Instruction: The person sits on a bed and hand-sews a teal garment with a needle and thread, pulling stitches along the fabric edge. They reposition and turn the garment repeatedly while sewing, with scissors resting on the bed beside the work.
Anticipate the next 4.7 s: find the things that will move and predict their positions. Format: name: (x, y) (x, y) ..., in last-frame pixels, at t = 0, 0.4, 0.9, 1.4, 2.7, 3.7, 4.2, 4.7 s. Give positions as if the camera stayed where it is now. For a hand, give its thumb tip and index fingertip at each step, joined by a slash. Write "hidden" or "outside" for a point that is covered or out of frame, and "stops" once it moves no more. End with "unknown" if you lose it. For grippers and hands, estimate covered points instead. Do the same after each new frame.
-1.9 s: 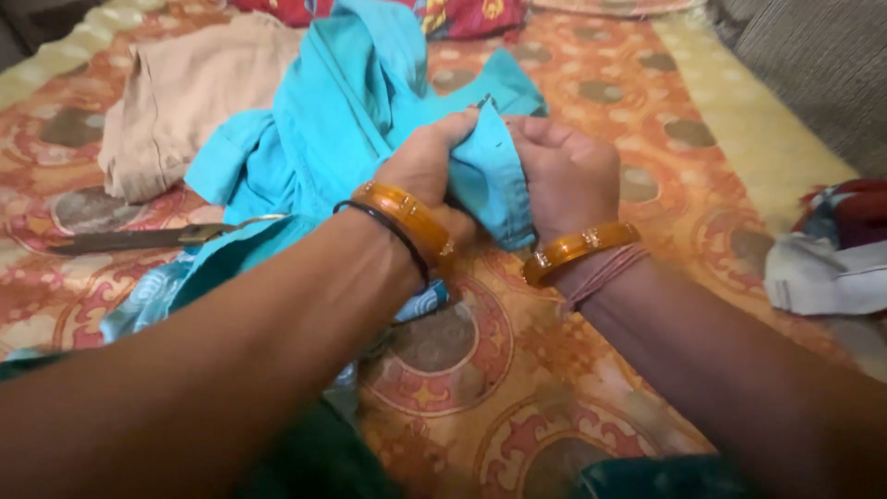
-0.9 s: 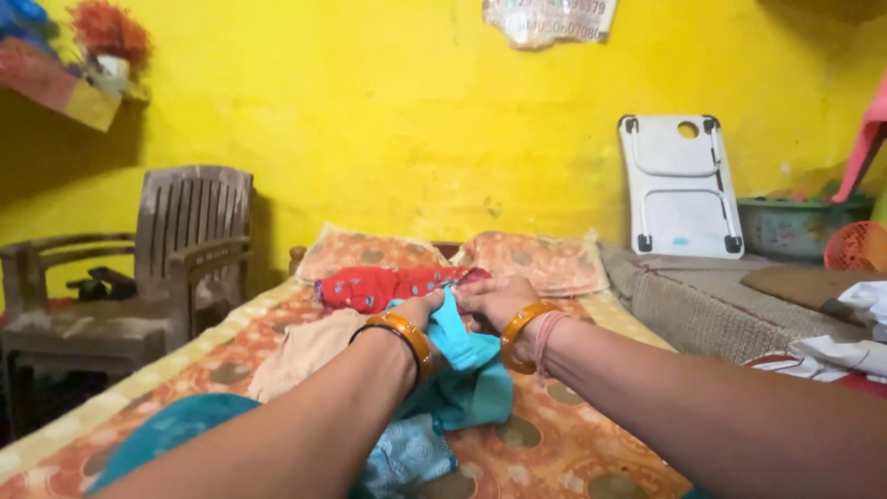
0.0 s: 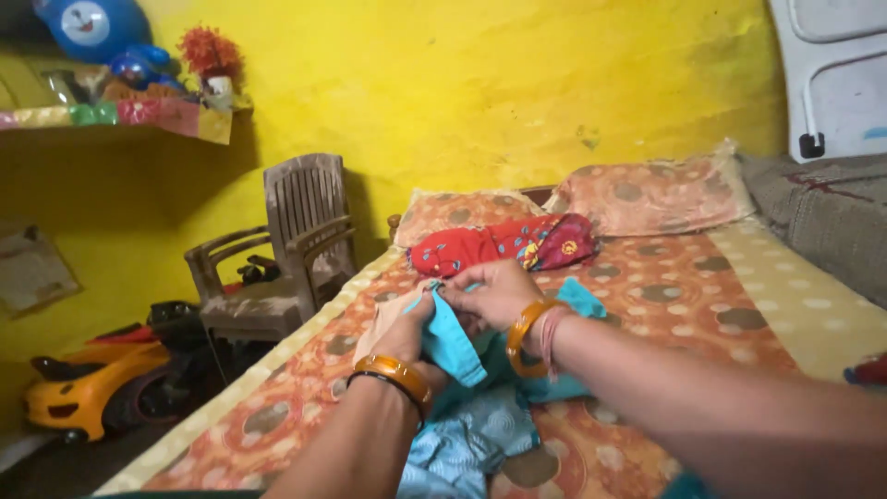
teal shirt: (471, 353) (479, 346) (457, 324) (464, 351) (449, 355) stops
sewing needle with thread: hidden hidden hidden (464, 399) (442, 413) (435, 407) (436, 409) (446, 397)
left hand: (430, 289)/(455, 290) (429, 286)/(429, 284) (427, 325)/(440, 330) (443, 383)/(459, 398) (431, 395)/(441, 402) (425, 398)/(438, 403) (422, 402)/(441, 405) (436, 397)/(447, 403)
right hand: (444, 292)/(448, 297) (487, 287)/(490, 292) (503, 290)/(500, 290) (472, 407)/(470, 403) (451, 423)/(448, 418) (439, 414)/(442, 411) stops

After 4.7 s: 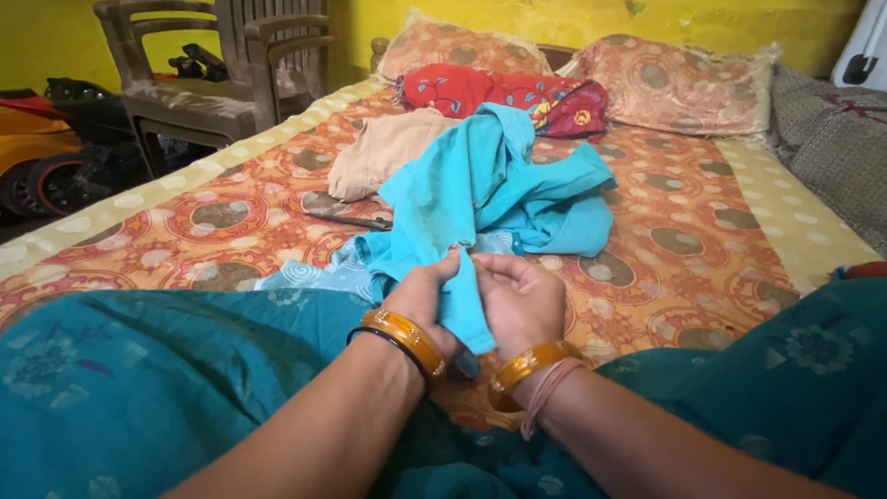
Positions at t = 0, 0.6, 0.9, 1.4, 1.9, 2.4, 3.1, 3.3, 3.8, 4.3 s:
teal shirt: (481, 201) (495, 203) stops
sewing needle with thread: (476, 243) (492, 229) (500, 222) (494, 218) hidden hidden hidden hidden hidden hidden
left hand: (462, 244)/(473, 252) (489, 241)/(491, 227) (497, 233)/(498, 225) (493, 224)/(492, 220) (491, 224)/(486, 216) (492, 224)/(484, 218) (493, 213)/(499, 205) (492, 218)/(505, 209) (497, 209)/(504, 201) (486, 198)/(489, 192)
right hand: (472, 263)/(471, 257) (506, 264)/(493, 245) (510, 246)/(499, 235) (511, 243)/(496, 230) (512, 246)/(498, 231) (512, 247)/(499, 233) (516, 221)/(507, 222) (518, 225)/(504, 226) (519, 209)/(502, 207) (509, 220)/(502, 209)

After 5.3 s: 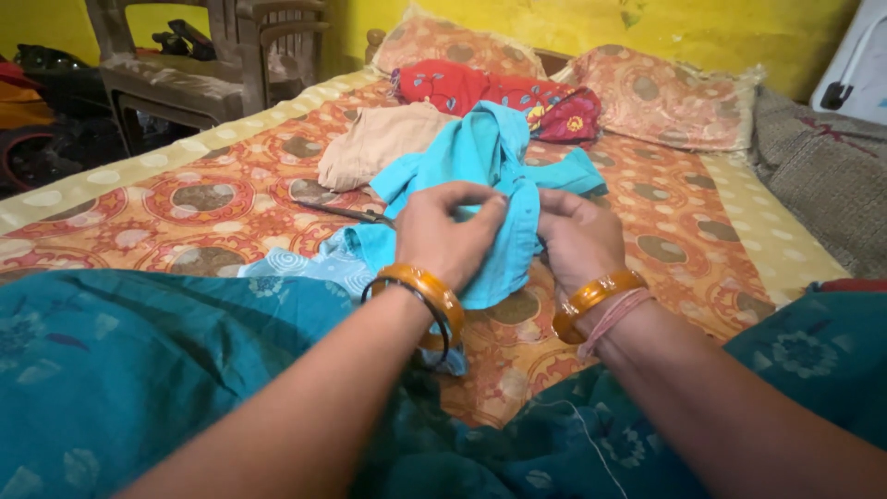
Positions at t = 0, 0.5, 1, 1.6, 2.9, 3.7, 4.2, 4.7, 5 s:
teal shirt: (492, 180) (493, 184) (498, 178) (494, 171) (474, 177) (473, 191) (487, 187) (494, 184) (493, 183)
sewing needle with thread: hidden hidden hidden (538, 203) (501, 206) hidden hidden hidden hidden
left hand: (489, 200)/(481, 200) (466, 254)/(491, 301) (466, 189)/(496, 228) (508, 174)/(495, 210) (487, 214)/(492, 223) (475, 261)/(427, 255) (460, 253)/(422, 256) (460, 255)/(425, 265) (444, 263)/(421, 274)
right hand: (520, 212)/(516, 197) (523, 217)/(523, 195) (517, 217)/(519, 195) (520, 215)/(523, 195) (512, 210)/(512, 204) (594, 168)/(594, 170) (836, 70)/(844, 74) outside outside

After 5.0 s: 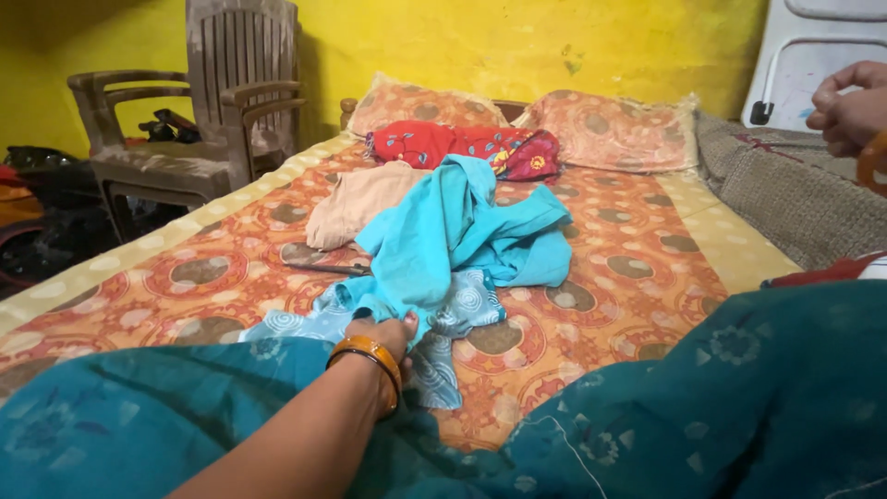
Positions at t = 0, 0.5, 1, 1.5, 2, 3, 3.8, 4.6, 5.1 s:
teal shirt: (455, 236) (459, 243) (457, 238) (447, 240) (444, 244) (432, 248) (436, 242) (438, 245) (446, 249)
sewing needle with thread: hidden hidden hidden (474, 289) (459, 312) (453, 316) (447, 329) (459, 343) (457, 329)
left hand: (417, 313)/(397, 326) (481, 319)/(449, 318) (463, 333)/(420, 360) (444, 304)/(445, 318) (443, 305)/(435, 318) (454, 318)/(437, 322) (453, 319)/(399, 319) (459, 325)/(430, 328) (457, 317)/(452, 320)
right hand: (823, 103)/(828, 108) (831, 101)/(837, 106) (818, 73)/(816, 77) (478, 285)/(475, 286) (470, 314)/(471, 313) (467, 309)/(469, 314) (455, 331)/(461, 343) (467, 337)/(464, 337) (473, 323)/(465, 332)

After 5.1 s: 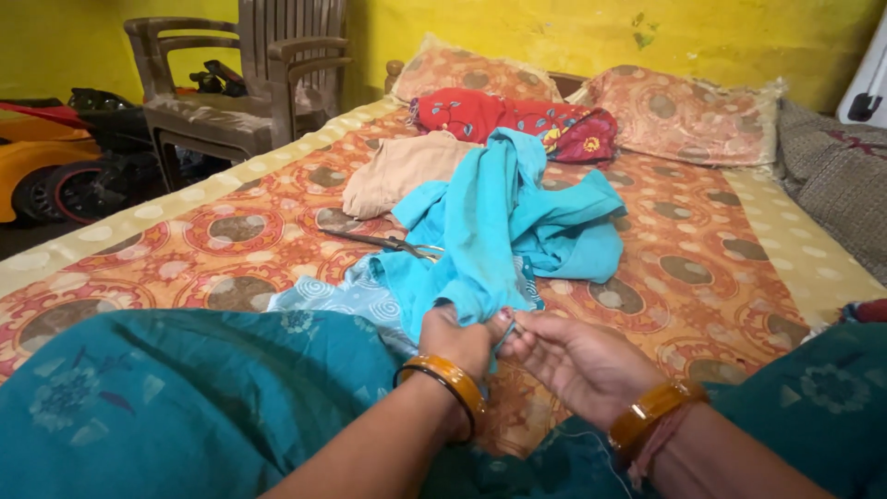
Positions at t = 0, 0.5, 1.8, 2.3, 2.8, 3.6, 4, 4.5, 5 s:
sewing needle with thread: (509, 317) (509, 305) (521, 295) hidden hidden hidden hidden (513, 294) (512, 295)
left hand: (509, 305)/(502, 307) (497, 302)/(504, 305) (507, 302)/(513, 304) (499, 297)/(502, 301) (494, 297)/(503, 294) (490, 289)/(500, 286) (491, 281)/(496, 285) (496, 292)/(484, 313) (497, 288)/(501, 300)
right hand: (526, 313)/(516, 321) (528, 310)/(513, 316) (527, 290)/(521, 302) (658, 228)/(638, 217) (693, 223)/(684, 223) outside (565, 293)/(550, 289) (528, 291)/(514, 297) (517, 284)/(522, 308)

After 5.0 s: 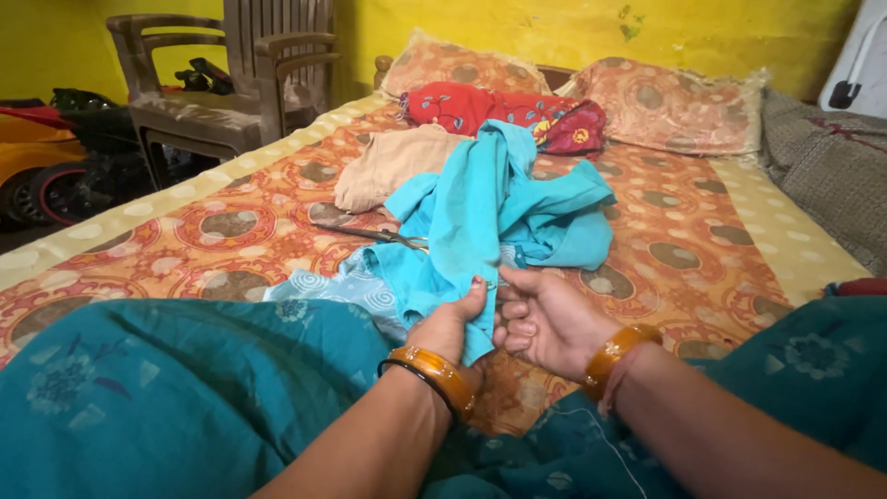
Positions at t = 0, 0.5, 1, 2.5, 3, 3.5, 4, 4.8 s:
sewing needle with thread: (499, 283) (503, 290) hidden (488, 307) (490, 304) (486, 291) (491, 280) (490, 284)
left hand: (484, 276)/(488, 288) (489, 287)/(494, 291) (480, 290)/(485, 314) (474, 277)/(473, 289) (466, 280)/(468, 290) (469, 277)/(470, 287) (474, 280)/(482, 282) (476, 278)/(483, 280)
right hand: (504, 272)/(510, 296) (502, 303)/(496, 304) (511, 288)/(506, 303) (518, 310)/(496, 310) (502, 307)/(500, 307) (498, 301)/(492, 297) (507, 288)/(501, 281) (504, 288)/(497, 286)

